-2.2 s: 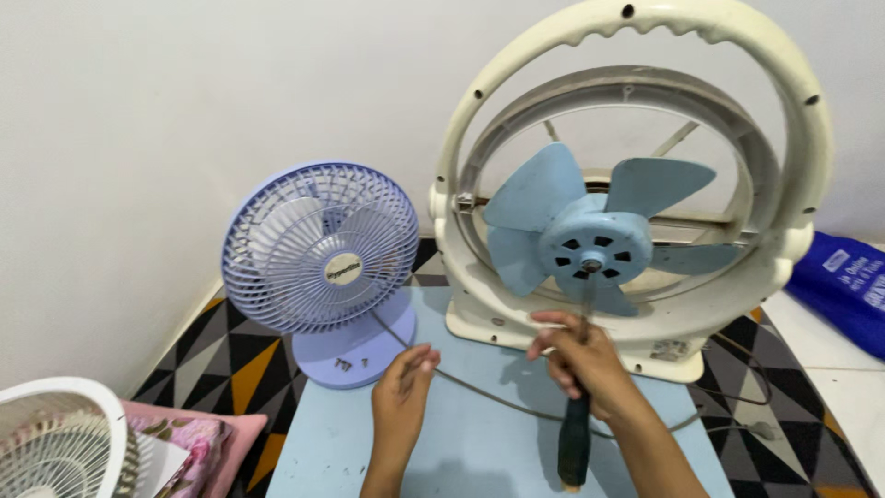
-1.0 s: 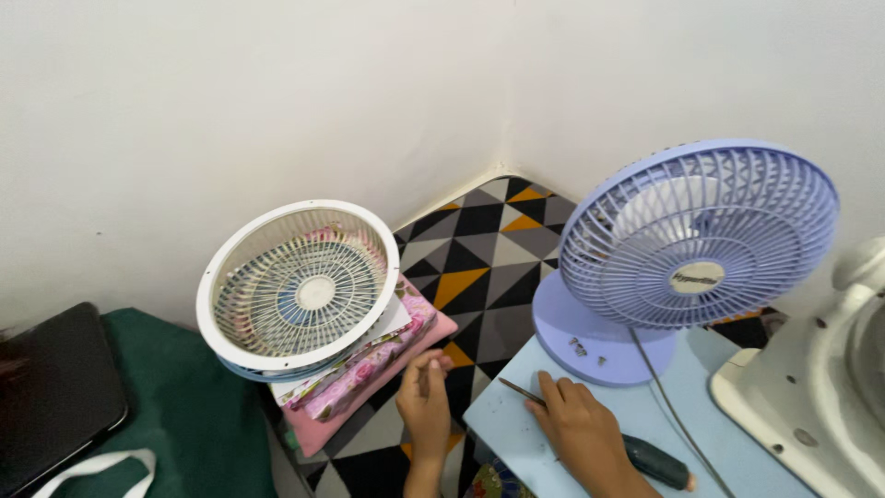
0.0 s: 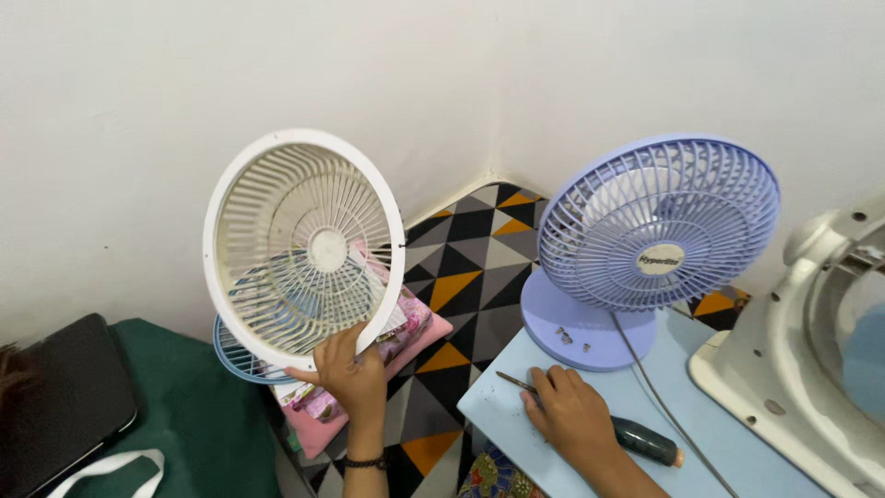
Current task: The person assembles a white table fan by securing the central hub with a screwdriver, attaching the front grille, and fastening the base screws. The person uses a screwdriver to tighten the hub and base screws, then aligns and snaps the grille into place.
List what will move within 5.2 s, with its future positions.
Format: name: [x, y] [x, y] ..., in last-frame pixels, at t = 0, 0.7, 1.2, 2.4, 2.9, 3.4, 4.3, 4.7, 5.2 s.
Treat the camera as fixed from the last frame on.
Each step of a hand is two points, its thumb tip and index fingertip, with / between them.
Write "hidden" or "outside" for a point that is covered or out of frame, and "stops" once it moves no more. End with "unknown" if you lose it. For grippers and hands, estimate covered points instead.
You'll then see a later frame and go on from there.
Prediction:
dark green-handled screwdriver: [590, 418] [581, 416] [604, 444] stops
cream round fan grille: [311, 252] [252, 233] [232, 201] [684, 357] [815, 423] outside outside outside outside
left hand: [369, 338]/[365, 324] [213, 369]/[221, 317] [238, 355]/[258, 309] [502, 345]/[531, 339] [539, 360]/[563, 347] [610, 385]/[591, 321] [696, 392]/[673, 331] [721, 401]/[702, 351] [747, 416]/[711, 350]
right hand: [525, 399]/[532, 373] [569, 390]/[578, 362] [613, 370]/[621, 343] outside outside outside outside outside outside

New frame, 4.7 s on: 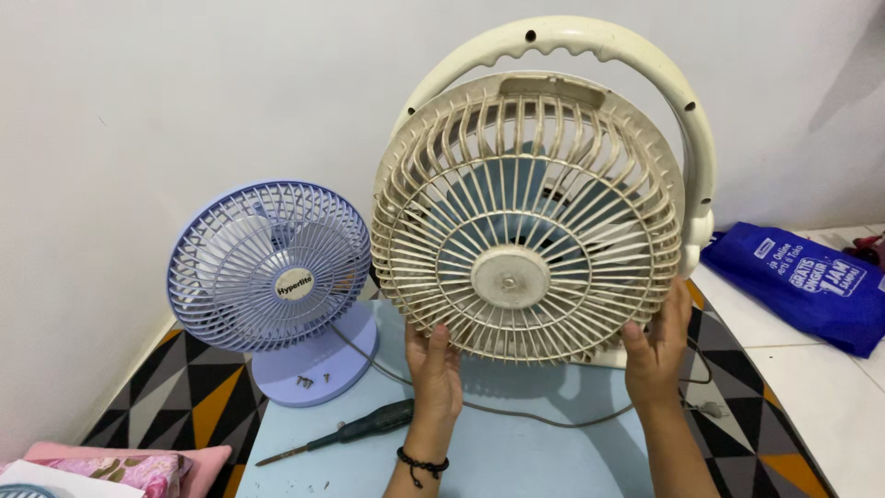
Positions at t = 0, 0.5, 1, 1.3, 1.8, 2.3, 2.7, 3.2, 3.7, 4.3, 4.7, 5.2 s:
cream round fan grille: [521, 238] [531, 238] [538, 240] [537, 237] [539, 236] [538, 234] [540, 227] stops
left hand: [440, 327]/[428, 297] [462, 325]/[434, 292] [459, 309]/[434, 278] [457, 311]/[432, 280] [457, 311]/[427, 279] [458, 307]/[431, 276] [452, 291]/[433, 268] [437, 281]/[378, 257] [439, 280]/[390, 251] stops
right hand: [630, 322]/[657, 263] [618, 310]/[657, 263] [628, 308]/[671, 270] [633, 307]/[653, 268] [640, 299]/[653, 265] [637, 298]/[650, 264] [640, 285]/[646, 255] [640, 285]/[648, 255] [638, 282]/[647, 252] [626, 301]/[749, 255] [613, 297]/[717, 248] [605, 296]/[705, 244]

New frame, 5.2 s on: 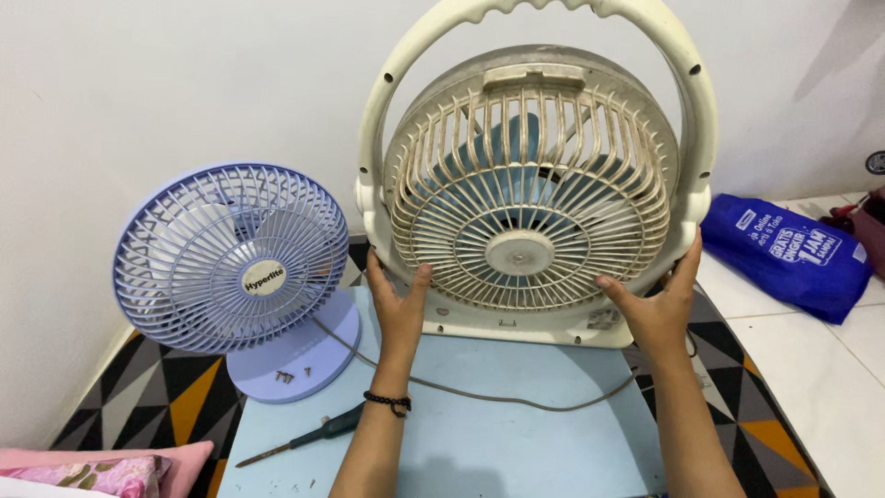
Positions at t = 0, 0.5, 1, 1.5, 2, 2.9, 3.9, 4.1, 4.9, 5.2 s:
left hand: [428, 266]/[377, 242] [412, 159]/[405, 127] [439, 106]/[437, 79] [420, 121]/[417, 96] [407, 177]/[388, 146] [408, 262]/[375, 239] [426, 254]/[385, 232] [417, 264]/[383, 239] [313, 356]/[302, 345] [322, 359]/[316, 354]
right hand: [595, 280]/[693, 224] [598, 283]/[694, 231] [596, 281]/[694, 231] [617, 269]/[698, 224] [661, 149]/[677, 135] [645, 278]/[670, 254] [632, 272]/[669, 253] [662, 282]/[675, 259] [503, 356]/[498, 346] [510, 355]/[507, 345]

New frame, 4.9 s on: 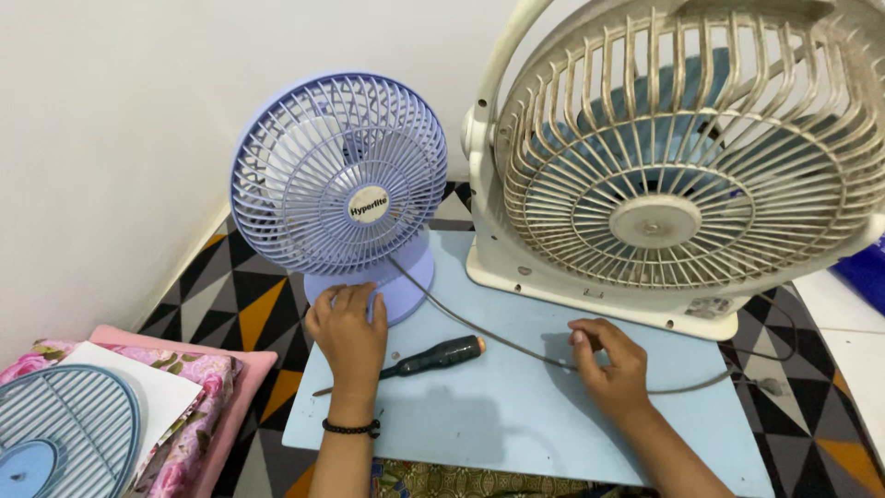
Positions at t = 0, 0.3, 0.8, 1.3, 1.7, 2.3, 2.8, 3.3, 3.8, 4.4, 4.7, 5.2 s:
small metal screw: hidden hidden hidden hidden hidden hidden [539, 319] [605, 327] [642, 341] [803, 91] [781, 76] [747, 54]
left hand: [382, 299]/[372, 286] [387, 304]/[381, 297] [396, 306]/[390, 300] [413, 311]/[411, 302] [427, 335]/[428, 329] [432, 329]/[434, 323] [533, 325]/[540, 313] [601, 328]/[609, 314] [643, 341]/[645, 320] [663, 81]/[667, 59] [684, 38]/outside [698, 48]/outside
right hand: [578, 335]/[574, 324] [583, 335]/[581, 324] [566, 343]/[563, 333] [570, 341]/[566, 330] [567, 347]/[564, 336] [570, 347]/[567, 337] [565, 344]/[560, 328] [615, 346]/[610, 321] [643, 357]/[641, 342] [814, 99]/[832, 94] [746, 57]/[759, 43] [745, 38]/[752, 50]

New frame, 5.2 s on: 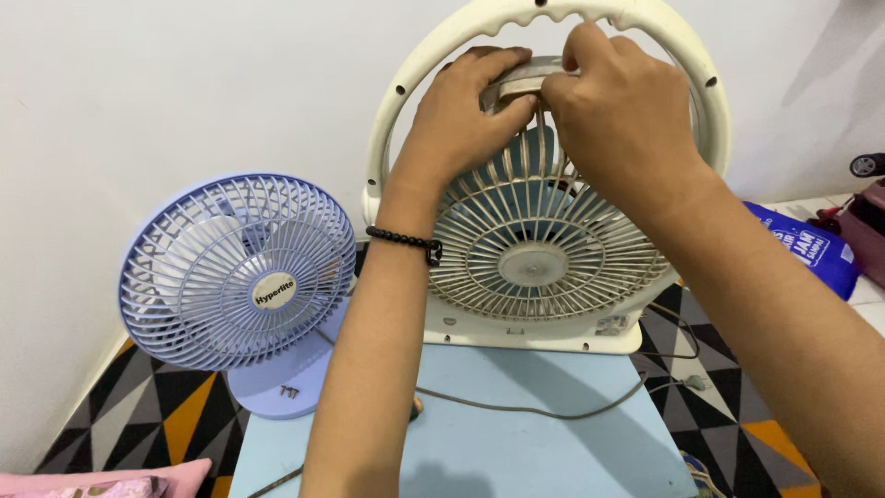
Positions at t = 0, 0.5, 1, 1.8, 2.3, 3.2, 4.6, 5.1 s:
small metal screw: [564, 107] [542, 93] [541, 90] [538, 94] [544, 101] [543, 94] [500, 155] [343, 360]
left hand: [532, 103]/[524, 55] [535, 101]/[518, 60] [527, 98]/[519, 57] [525, 116]/[519, 82] [520, 137]/[512, 118] [541, 145]/[541, 100] [496, 174]/[499, 145] [344, 367]/[335, 354]
right hand: [560, 95]/[568, 103] [554, 101]/[564, 93] [549, 95]/[564, 95] [546, 95]/[558, 96] [559, 110]/[562, 102] [567, 132]/[550, 103] [531, 205]/[503, 145] [381, 395]/[340, 358]

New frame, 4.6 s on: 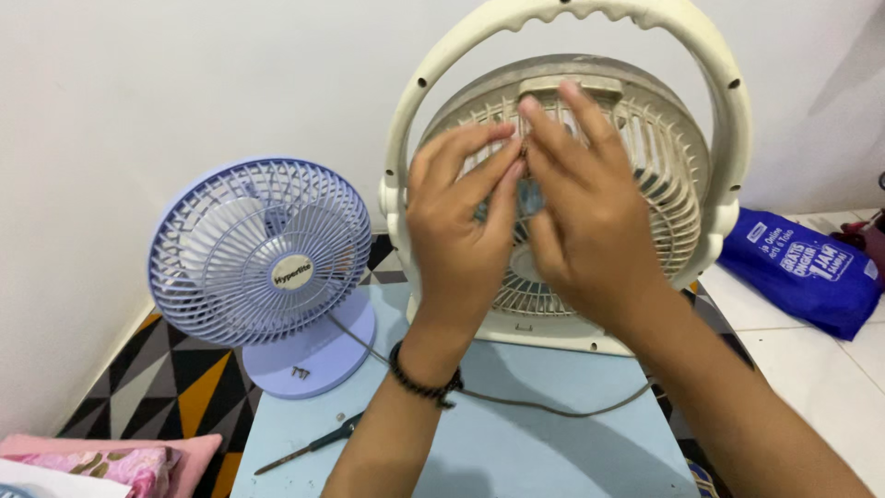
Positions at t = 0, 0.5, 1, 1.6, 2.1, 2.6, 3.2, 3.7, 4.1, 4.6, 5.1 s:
dark green-handled screwdriver: [335, 436] [335, 436] [333, 426] [315, 416] [312, 419] [321, 414] [321, 412] [318, 414] [334, 416] [455, 386] [528, 386]
small metal screw: [523, 149] [354, 345] [309, 379] [261, 413] [266, 411] [269, 409] [267, 409] [269, 407] [274, 397] [396, 324] [470, 318]
left hand: [518, 168]/[522, 138] [355, 351]/[347, 338] [256, 424]/[259, 416] [255, 417]/[254, 413] [254, 415]/[261, 405] [257, 413]/[263, 406] [259, 412]/[263, 407] [268, 414]/[267, 403] [271, 410]/[276, 398] [330, 326]/[333, 316] [404, 226]/[391, 204]
right hand: [550, 201]/[526, 139] [390, 381]/[353, 342] [366, 441]/[356, 409] [362, 419]/[373, 396] [360, 420]/[371, 399] [363, 418]/[372, 397] [361, 417]/[370, 394] [361, 416]/[370, 394] [380, 418]/[391, 394] [483, 392]/[493, 377] [534, 394]/[540, 387]

